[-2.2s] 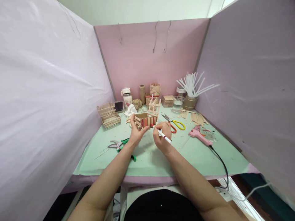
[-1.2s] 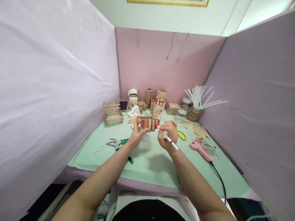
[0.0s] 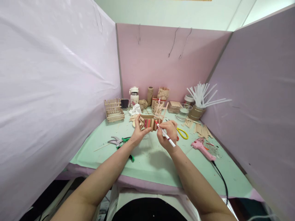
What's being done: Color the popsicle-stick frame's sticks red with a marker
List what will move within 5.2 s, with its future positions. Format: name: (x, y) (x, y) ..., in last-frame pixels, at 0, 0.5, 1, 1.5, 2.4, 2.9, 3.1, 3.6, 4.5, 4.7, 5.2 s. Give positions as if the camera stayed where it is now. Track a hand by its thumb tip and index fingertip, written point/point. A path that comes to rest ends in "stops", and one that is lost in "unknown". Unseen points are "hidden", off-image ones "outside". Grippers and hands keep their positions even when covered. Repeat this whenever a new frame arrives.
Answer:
white marker with red tip: (166, 136) (167, 138) (167, 140) (167, 138) (168, 139) (168, 141) (168, 139) (168, 141) (169, 138) (169, 139) (169, 140)
right hand: (159, 127)/(159, 129) (159, 130)/(159, 132) (159, 132)/(159, 135) (159, 130)/(160, 132) (159, 131)/(160, 134) (159, 132)/(160, 135) (160, 130)/(160, 132) (160, 132)/(160, 134) (161, 129)/(161, 130) (161, 131)/(161, 134) (160, 132)/(162, 135)

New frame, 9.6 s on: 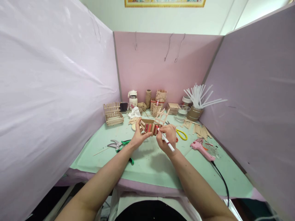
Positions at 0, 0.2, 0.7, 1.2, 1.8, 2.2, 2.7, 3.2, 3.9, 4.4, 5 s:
right hand: (159, 131)/(159, 132) (159, 131)/(159, 132) (159, 131)/(159, 133) (159, 131)/(159, 133) (159, 131)/(159, 133) (159, 131)/(159, 133) (160, 131)/(159, 132) (159, 133)/(159, 135) (157, 136)/(158, 139) stops

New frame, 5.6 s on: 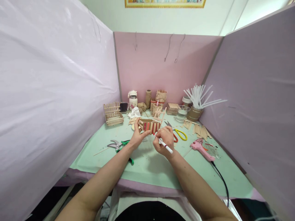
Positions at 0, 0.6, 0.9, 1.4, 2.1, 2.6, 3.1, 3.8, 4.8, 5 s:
right hand: (157, 136)/(158, 139) (156, 136)/(157, 139) (156, 137)/(157, 139) (157, 136)/(158, 140) (156, 137)/(157, 140) (157, 135)/(157, 138) (156, 137)/(158, 140) (159, 132)/(159, 134) stops

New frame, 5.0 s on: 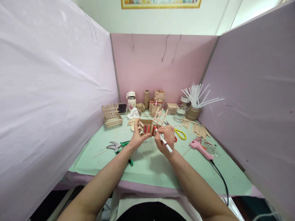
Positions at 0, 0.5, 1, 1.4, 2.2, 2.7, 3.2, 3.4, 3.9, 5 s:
white marker with red tip: (164, 141) (164, 141) (164, 140) (163, 143) (165, 141) (165, 141) (168, 144) (168, 137) (163, 132) (163, 135)
left hand: (151, 132)/(140, 117) (151, 133)/(141, 117) (151, 133)/(140, 117) (151, 132)/(139, 117) (150, 132)/(140, 117) (150, 132)/(140, 117) (146, 128)/(139, 118) (144, 125)/(143, 119) (146, 129)/(141, 117) (145, 127)/(139, 118)
right hand: (158, 132)/(157, 133) (158, 131)/(157, 133) (158, 132)/(158, 133) (156, 136)/(158, 140) (158, 132)/(157, 133) (158, 133)/(158, 134) (160, 136)/(160, 138) (163, 131)/(163, 129) (149, 134)/(157, 124) (156, 133)/(158, 124)

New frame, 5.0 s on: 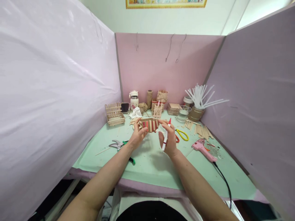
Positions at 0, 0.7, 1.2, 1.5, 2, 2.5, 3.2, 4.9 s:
white marker with red tip: (166, 135) (166, 144) (170, 144) (168, 143) (167, 142) (165, 141) (164, 142) (165, 140)
left hand: (148, 126)/(141, 117) (150, 130)/(143, 118) (148, 129)/(144, 118) (151, 132)/(144, 118) (153, 133)/(144, 119) (152, 132)/(143, 118) (150, 129)/(142, 117) (151, 132)/(144, 119)
right hand: (159, 132)/(161, 124) (159, 134)/(156, 131) (163, 134)/(161, 131) (159, 134)/(158, 134) (159, 132)/(158, 132) (157, 132)/(156, 134) (156, 135)/(155, 138) (158, 132)/(156, 131)

